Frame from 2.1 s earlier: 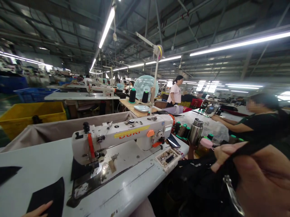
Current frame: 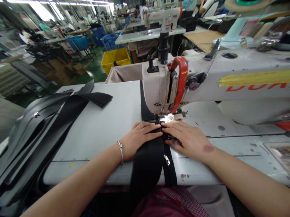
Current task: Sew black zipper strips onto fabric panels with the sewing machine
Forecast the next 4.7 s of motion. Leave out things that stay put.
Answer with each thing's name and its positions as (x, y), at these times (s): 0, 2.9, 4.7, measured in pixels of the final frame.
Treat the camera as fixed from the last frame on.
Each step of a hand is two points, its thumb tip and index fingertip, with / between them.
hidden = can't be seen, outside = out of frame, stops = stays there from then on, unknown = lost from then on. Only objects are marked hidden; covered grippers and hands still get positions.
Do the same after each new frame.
black zipper strip with metal slider: (169, 166) (166, 161) (174, 194)
black fabric panel: (149, 164) (148, 163) (155, 192)
black panel with attached zipper: (145, 105) hidden (96, 130)
small thread snips: (173, 142) (174, 136) outside
right hand: (171, 141)/(163, 130) (173, 134)/(174, 136) outside

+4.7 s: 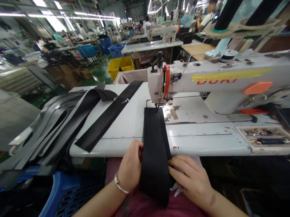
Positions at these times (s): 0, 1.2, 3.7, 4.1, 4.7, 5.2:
black zipper strip with metal slider: (168, 157) (166, 146) (165, 134) (166, 141) (164, 130) (163, 119)
black fabric panel: (154, 157) (154, 145) (154, 138) (155, 141) (154, 133) (152, 116)
small thread snips: (177, 189) hidden hidden (168, 120) (172, 161) (172, 159)
left hand: (145, 146)/(142, 135) (149, 158)/(165, 135) (157, 159)/(163, 167) unknown
right hand: (176, 174)/(166, 168) (176, 169)/(166, 164) (164, 112)/(166, 112) (167, 123)/(165, 118) (173, 152)/(164, 146) (171, 151)/(164, 146)

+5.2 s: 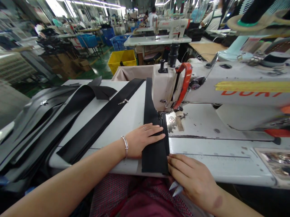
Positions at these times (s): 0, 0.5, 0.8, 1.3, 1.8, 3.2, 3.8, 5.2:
black zipper strip with metal slider: (166, 130) (165, 125) (164, 122) (163, 116) hidden hidden hidden hidden
black fabric panel: (153, 127) (151, 117) (150, 110) (149, 103) (148, 99) stops
black panel with attached zipper: (102, 119) (102, 119) (102, 119) (102, 119) (102, 119) (163, 167) (180, 160) (180, 163)
black fabric panel: hidden hidden hidden hidden hidden (58, 114) (59, 113) (155, 158)
small thread snips: (176, 189) (173, 170) (172, 153) (169, 132) (168, 125) hidden (174, 195) (174, 142)
left hand: (145, 151)/(166, 136) (159, 156)/(167, 139) (159, 154)/(166, 139) (160, 137)/(163, 126) (159, 129)/(161, 123) (104, 128)/(108, 125) (72, 123)/(68, 125) (153, 142)/(165, 133)
right hand: (174, 175)/(165, 167) (176, 159)/(164, 154) (174, 146)/(164, 141) (169, 129)/(165, 127) (168, 124)/(165, 121) (166, 152)/(162, 140) (180, 182)/(163, 171) (170, 139)/(164, 128)

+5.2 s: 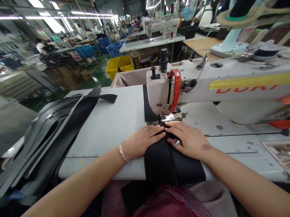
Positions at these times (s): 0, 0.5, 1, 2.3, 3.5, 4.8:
black fabric panel: (147, 105) (147, 105) (147, 105) hidden (140, 99) (92, 135)
black panel with attached zipper: (185, 164) (184, 162) (185, 163) (182, 155) (182, 155) (185, 170)
small thread snips: (177, 143) (178, 143) (176, 140) (173, 118) (172, 122) outside
left hand: (155, 145)/(167, 135) (155, 140)/(166, 132) (154, 137)/(166, 130) unknown
right hand: (172, 140)/(165, 130) (172, 139)/(167, 131) (171, 135)/(166, 128) (170, 117)/(171, 112) (172, 124)/(171, 121) outside/(178, 215)

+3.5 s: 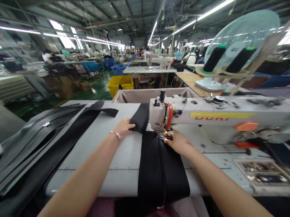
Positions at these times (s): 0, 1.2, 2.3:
black fabric panel: (141, 116) (93, 146) (93, 146)
black panel with attached zipper: (174, 169) (176, 184) hidden
black fabric panel: (150, 169) hidden (152, 186)
small thread snips: (166, 138) outside hidden
right hand: (166, 140)/(166, 137) outside unknown

